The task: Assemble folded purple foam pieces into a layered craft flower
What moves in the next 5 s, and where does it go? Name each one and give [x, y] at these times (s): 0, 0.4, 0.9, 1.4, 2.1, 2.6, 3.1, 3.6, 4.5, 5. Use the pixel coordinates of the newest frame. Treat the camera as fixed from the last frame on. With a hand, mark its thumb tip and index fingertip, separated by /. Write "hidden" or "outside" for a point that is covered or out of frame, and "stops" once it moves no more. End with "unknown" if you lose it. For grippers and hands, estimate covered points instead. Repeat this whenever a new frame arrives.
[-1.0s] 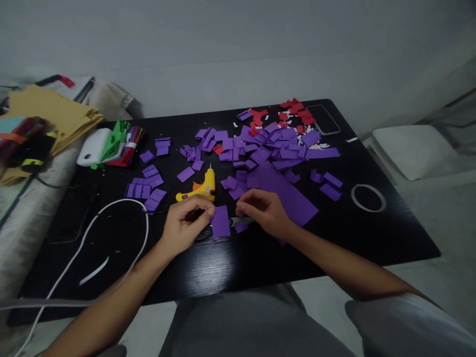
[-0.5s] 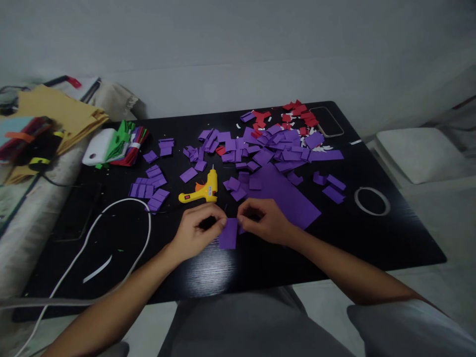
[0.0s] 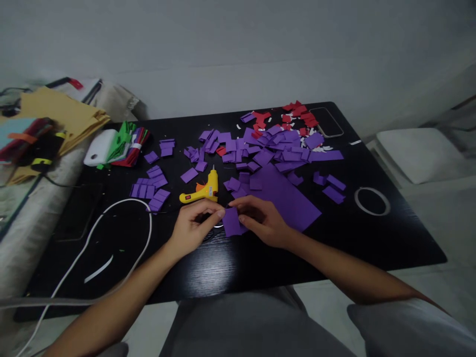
folded purple foam strip: [231, 222] [230, 220] [231, 219] [225, 200] [232, 206] [230, 202] [227, 216] [226, 204] [230, 202] [227, 207]
left hand: [223, 212]/[224, 214] [222, 209]/[225, 205] [227, 212]/[225, 203] [219, 211]/[220, 211] [224, 217]/[223, 205] [222, 208]/[220, 200] [225, 210]/[227, 209] [227, 211]/[223, 211] [228, 216]/[229, 213] [221, 206]/[218, 206]
right hand: [239, 218]/[229, 208] [239, 217]/[229, 207] [237, 215]/[229, 205] [245, 204]/[238, 196] [232, 223]/[231, 203] [242, 212]/[231, 204] [233, 218]/[230, 213] [234, 212]/[235, 208] [236, 217]/[233, 213] [230, 220]/[236, 208]

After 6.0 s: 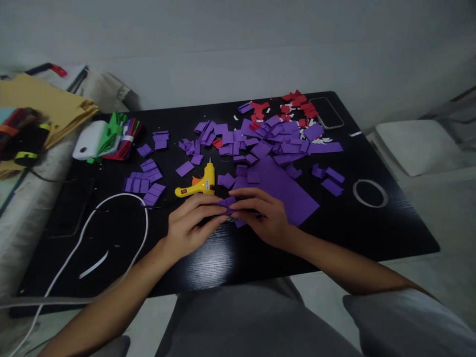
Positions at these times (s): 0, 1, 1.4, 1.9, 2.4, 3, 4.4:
folded purple foam strip: [228, 204] [227, 208] [233, 217] [232, 229] [233, 226] [232, 226] [231, 215]
left hand: [225, 216]/[228, 211] [223, 220]/[226, 212] [219, 212]/[216, 208] [221, 211]/[221, 207] [224, 211]/[222, 207] [224, 213]/[219, 210] [217, 207]/[218, 196]
right hand: [234, 213]/[229, 209] [235, 212]/[232, 211] [237, 208]/[235, 208] [232, 214]/[233, 199] [231, 209]/[230, 204] [232, 206]/[231, 201] [235, 208]/[230, 207]

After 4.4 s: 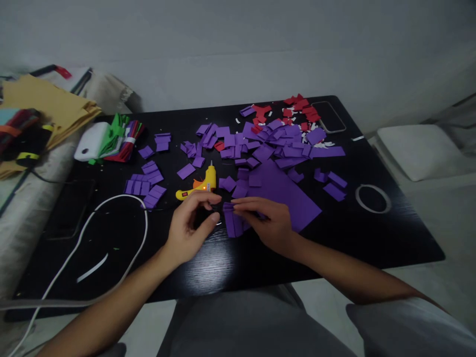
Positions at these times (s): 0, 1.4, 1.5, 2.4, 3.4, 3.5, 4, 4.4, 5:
folded purple foam strip: [233, 219] [234, 230] [235, 229] [236, 219] [238, 226] [239, 228] [238, 234] stops
left hand: [218, 211]/[219, 200] [223, 211]/[222, 210] [224, 212]/[222, 207] [228, 221]/[229, 215] [227, 221]/[232, 217] [228, 220]/[230, 217] [226, 216]/[223, 214] [226, 216]/[227, 209] [224, 215]/[226, 205]

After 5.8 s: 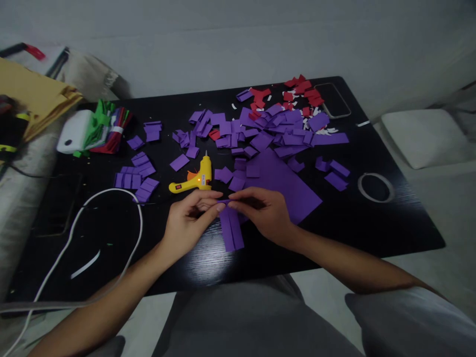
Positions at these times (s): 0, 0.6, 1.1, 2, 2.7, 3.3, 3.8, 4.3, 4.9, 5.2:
folded purple foam strip: [231, 226] [230, 228] [231, 230] [231, 242] [232, 241] [234, 242] [231, 240] [231, 239] [227, 238] [226, 233]
left hand: [224, 206]/[223, 198] [221, 206]/[222, 206] [223, 205]/[222, 208] [226, 216]/[222, 222] [227, 215]/[223, 220] [228, 223]/[223, 227] [225, 218]/[220, 223] [225, 215]/[221, 221] [222, 208]/[219, 216] [224, 209]/[218, 217]
right hand: [228, 205]/[228, 199] [226, 207]/[227, 197] [224, 209]/[228, 212] [229, 223]/[234, 222] [230, 220]/[232, 220] [230, 223]/[232, 222] [227, 219]/[231, 217] [226, 212]/[231, 216] stops

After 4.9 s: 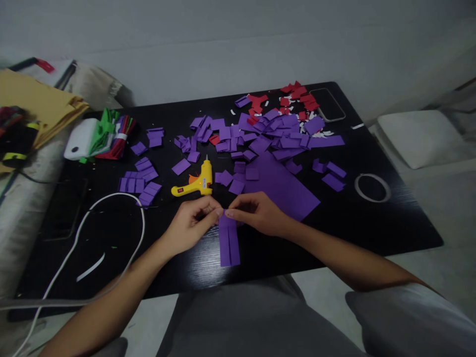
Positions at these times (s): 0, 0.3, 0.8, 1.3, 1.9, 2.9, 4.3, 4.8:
folded purple foam strip: [228, 239] [227, 234] [228, 236] [229, 236] [230, 239] [231, 228] [227, 205] [218, 199]
left hand: [223, 210]/[220, 218] [224, 211]/[219, 219] [226, 216]/[222, 221] [228, 218]/[223, 221] [226, 221]/[221, 223] [222, 210]/[218, 215] [224, 213]/[221, 196] [221, 210]/[219, 199]
right hand: [224, 215]/[228, 218] [224, 214]/[229, 215] [227, 211]/[227, 217] [224, 220]/[229, 219] [226, 222]/[229, 221] [227, 215]/[228, 210] [227, 212]/[231, 199] [227, 213]/[226, 190]

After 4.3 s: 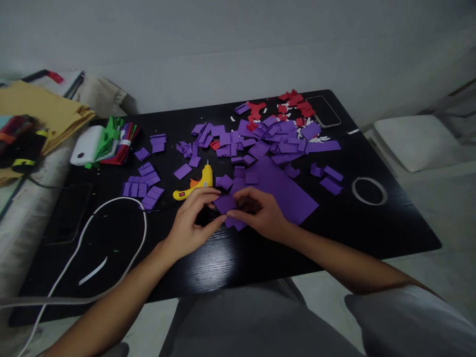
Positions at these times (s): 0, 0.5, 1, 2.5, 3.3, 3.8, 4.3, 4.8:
folded purple foam strip: [227, 208] [219, 202] [227, 215] [224, 240] [227, 222] stops
left hand: [224, 216]/[222, 199] [222, 214]/[220, 203] [225, 210]/[214, 207] [222, 214]/[220, 219] [221, 211]/[216, 210] [226, 213]/[225, 211] [218, 209]/[218, 210] [222, 211]/[223, 208]
right hand: [227, 215]/[231, 203] [228, 216]/[226, 193] [230, 212]/[233, 198] [228, 218]/[231, 218] [230, 209]/[234, 201] [228, 215]/[234, 203] [225, 226]/[226, 202] [227, 212]/[233, 208]

